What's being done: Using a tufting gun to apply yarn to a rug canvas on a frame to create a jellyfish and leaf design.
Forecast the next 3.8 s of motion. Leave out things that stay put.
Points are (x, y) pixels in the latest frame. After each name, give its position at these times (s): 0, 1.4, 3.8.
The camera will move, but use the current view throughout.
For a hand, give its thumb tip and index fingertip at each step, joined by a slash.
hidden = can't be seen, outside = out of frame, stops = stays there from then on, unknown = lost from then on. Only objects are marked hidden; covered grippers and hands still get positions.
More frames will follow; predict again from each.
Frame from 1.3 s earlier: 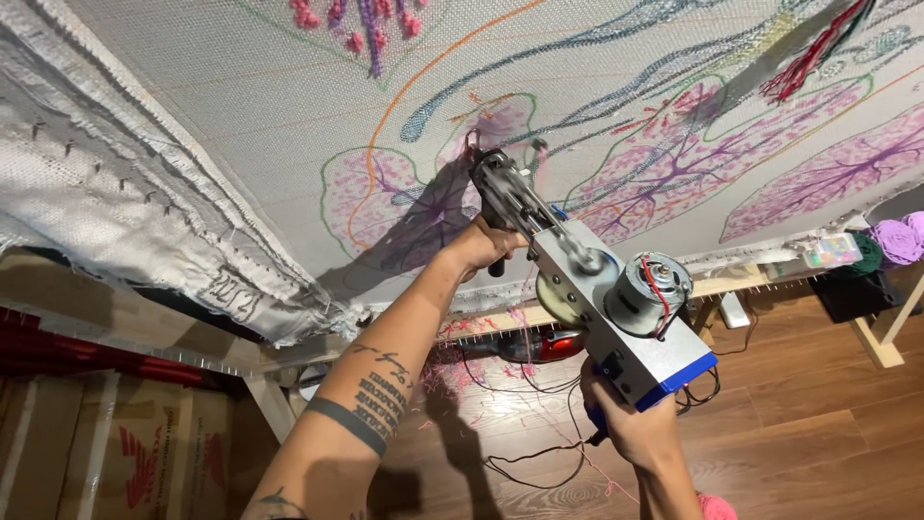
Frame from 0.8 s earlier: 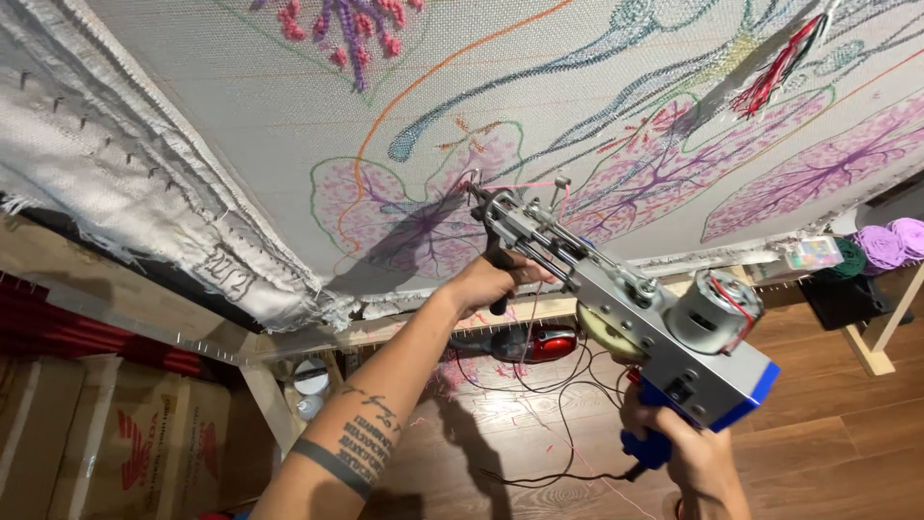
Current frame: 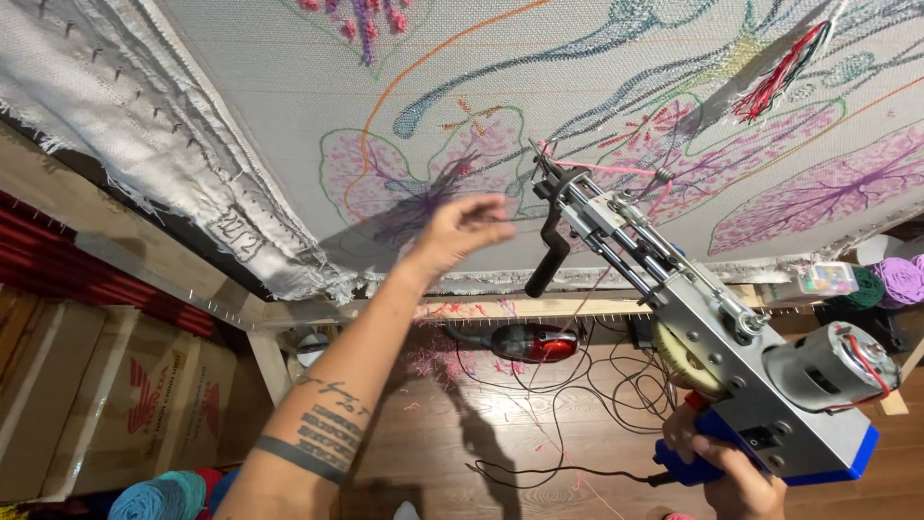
silver and blue tufting gun: (715, 332) (802, 356) hidden
pink yarn strand: (580, 311) (590, 430) hidden
left hand: (510, 227)/(509, 200) (608, 345)/(607, 316) unknown
right hand: (702, 443)/(693, 401) outside/(819, 447) unknown

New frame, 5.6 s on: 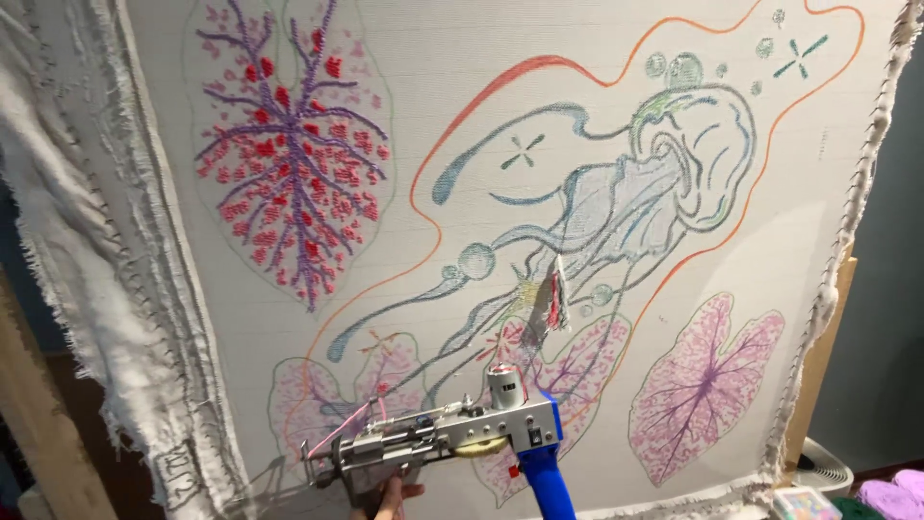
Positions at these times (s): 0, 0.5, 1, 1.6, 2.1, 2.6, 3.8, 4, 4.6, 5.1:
silver and blue tufting gun: (469, 430) (470, 439) (468, 464) (460, 468) (444, 469) (439, 465) (436, 421) (422, 412) (446, 458) (446, 466)
pink yarn strand: (344, 426) outside outside outside outside outside outside outside outside outside
left hand: (395, 485)/(380, 455) (393, 485)/(412, 482) (380, 479)/(397, 477) (377, 483)/(388, 480) (372, 461)/(364, 474) (367, 457)/(359, 475) (352, 407)/(348, 424) (343, 398)/(334, 419) (362, 449)/(350, 466) (366, 453)/(352, 468)

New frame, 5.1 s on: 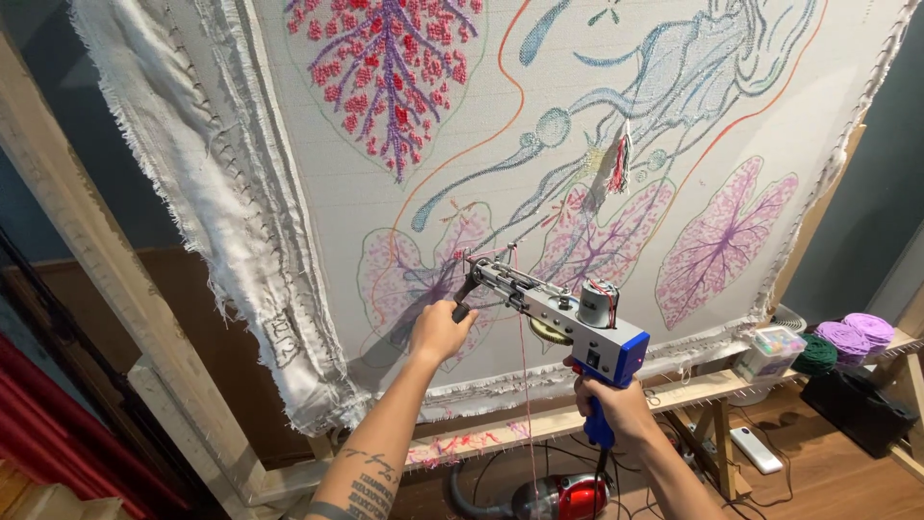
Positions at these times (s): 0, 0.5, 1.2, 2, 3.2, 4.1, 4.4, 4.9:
silver and blue tufting gun: (563, 318) (557, 315) (544, 310) (516, 295) (590, 307) (582, 313) (570, 326) (557, 319)
pink yarn strand: (525, 397) (520, 396) (516, 389) (503, 371) (525, 384) (530, 385) (526, 389) (519, 391)
left hand: (472, 315)/(458, 330) (470, 314)/(455, 327) (464, 303)/(449, 318) (448, 284)/(436, 290) (522, 311)/(530, 315) (519, 319)/(520, 325) (503, 322)/(484, 340) (493, 320)/(479, 336)
right hand: (583, 388)/(569, 365) (575, 382)/(563, 361) (557, 376)/(546, 351) (527, 353)/(520, 336) (615, 386)/(601, 348) (602, 391)/(591, 357) (586, 394)/(581, 363) (575, 385)/(564, 360)

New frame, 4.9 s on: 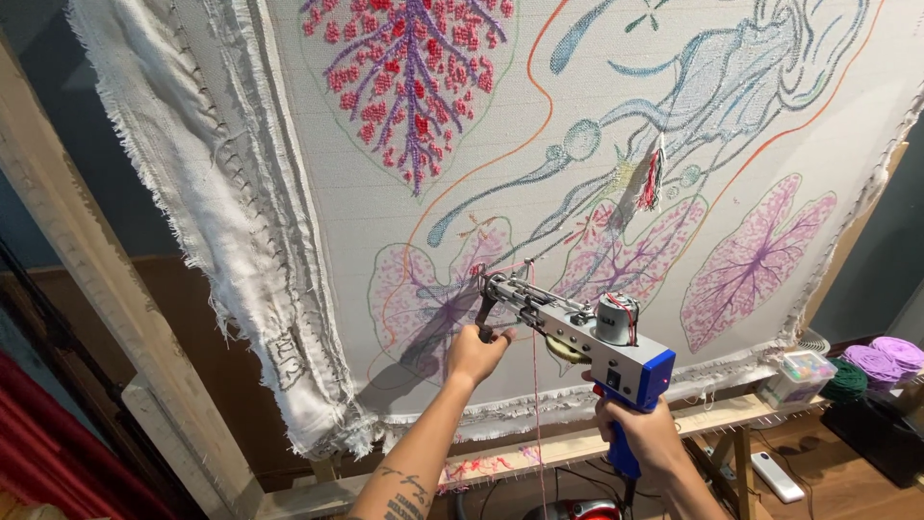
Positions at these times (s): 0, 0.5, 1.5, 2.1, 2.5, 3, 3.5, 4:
silver and blue tufting gun: (580, 337) (550, 318) (577, 309) (625, 321) (611, 324) (596, 328) (559, 310) (546, 306)
pink yarn strand: (537, 412) (523, 394) (528, 384) (543, 395) (537, 402) (532, 402) (528, 391) (530, 386)
left hand: (510, 335)/(494, 351) (477, 306)/(467, 319) (510, 314)/(520, 306) (548, 332)/(547, 337) (544, 331)/(542, 338) (535, 343)/(535, 350) (506, 304)/(497, 318) (491, 292)/(485, 274)
right hand: (601, 410)/(589, 381) (564, 380)/(551, 365) (601, 383)/(598, 365) (649, 408)/(641, 372) (636, 403)/(618, 365) (627, 403)/(609, 369) (573, 380)/(569, 375) (558, 366)/(546, 349)

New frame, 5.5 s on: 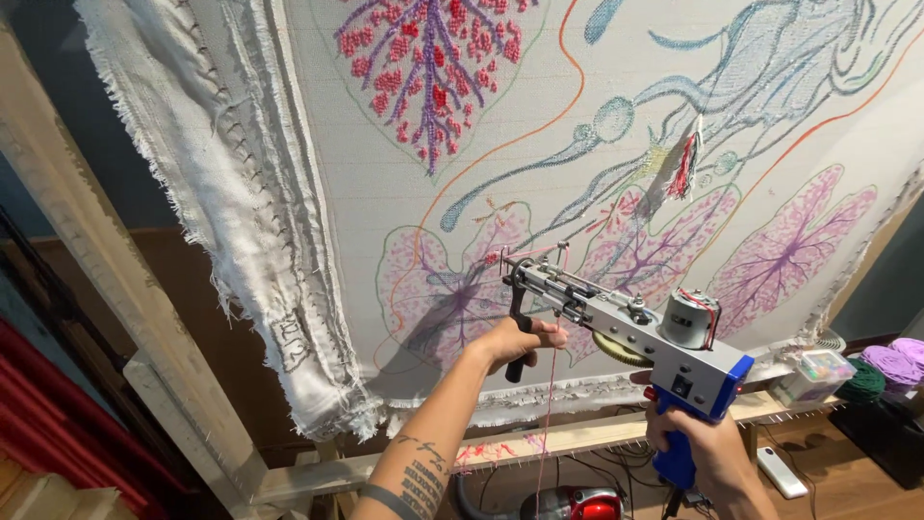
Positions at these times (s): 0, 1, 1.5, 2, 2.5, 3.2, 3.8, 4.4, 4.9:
silver and blue tufting gun: (635, 335) (565, 318) (568, 308) (592, 311) (649, 324) (623, 331) (585, 314) (586, 307) (631, 332)
pink yarn strand: (550, 404) (526, 395) (539, 385) (540, 383) (562, 399) (552, 403) (535, 381) (542, 380) (574, 392)
left hand: (561, 340)/(561, 340) (523, 310)/(518, 314) (523, 301)/(520, 298) (538, 314)/(535, 307) (569, 330)/(569, 332) (560, 346)/(559, 346) (541, 313)/(540, 317) (536, 305)/(532, 305) (568, 327)/(570, 329)
right hand: (664, 421)/(644, 381) (580, 389)/(569, 367) (581, 376)/(569, 358) (610, 388)/(606, 363) (676, 415)/(648, 370) (649, 408)/(631, 377) (601, 390)/(593, 363) (597, 381)/(589, 356) (657, 414)/(636, 369)

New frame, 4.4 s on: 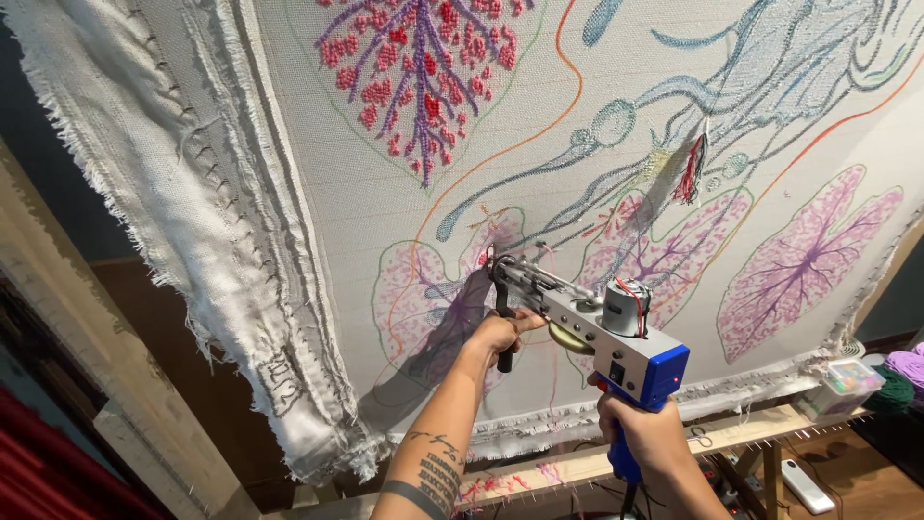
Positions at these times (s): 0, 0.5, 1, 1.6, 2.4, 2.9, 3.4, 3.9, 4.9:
silver and blue tufting gun: (592, 326) (643, 353) (688, 355) (648, 362) (586, 332) (594, 331) (652, 346) (675, 349) (643, 352)
pink yarn strand: (549, 404) (584, 420) (598, 433) (569, 443) (543, 406) (579, 414) (591, 425) (592, 426) (585, 436)
left hand: (539, 324)/(535, 324) (574, 349)/(576, 351) (599, 362)/(595, 362) (573, 383)/(570, 384) (550, 329)/(541, 325) (544, 325)/(544, 321) (584, 347)/(588, 348) (595, 352)/(589, 350) (586, 362)/(583, 360)
right hand: (608, 410)/(598, 381) (677, 446)/(650, 395) (729, 461)/(691, 409) (687, 462)/(658, 415) (609, 416)/(598, 394) (612, 408)/(599, 382) (690, 445)/(662, 400) (709, 457)/(676, 400) (678, 445)/(654, 411)

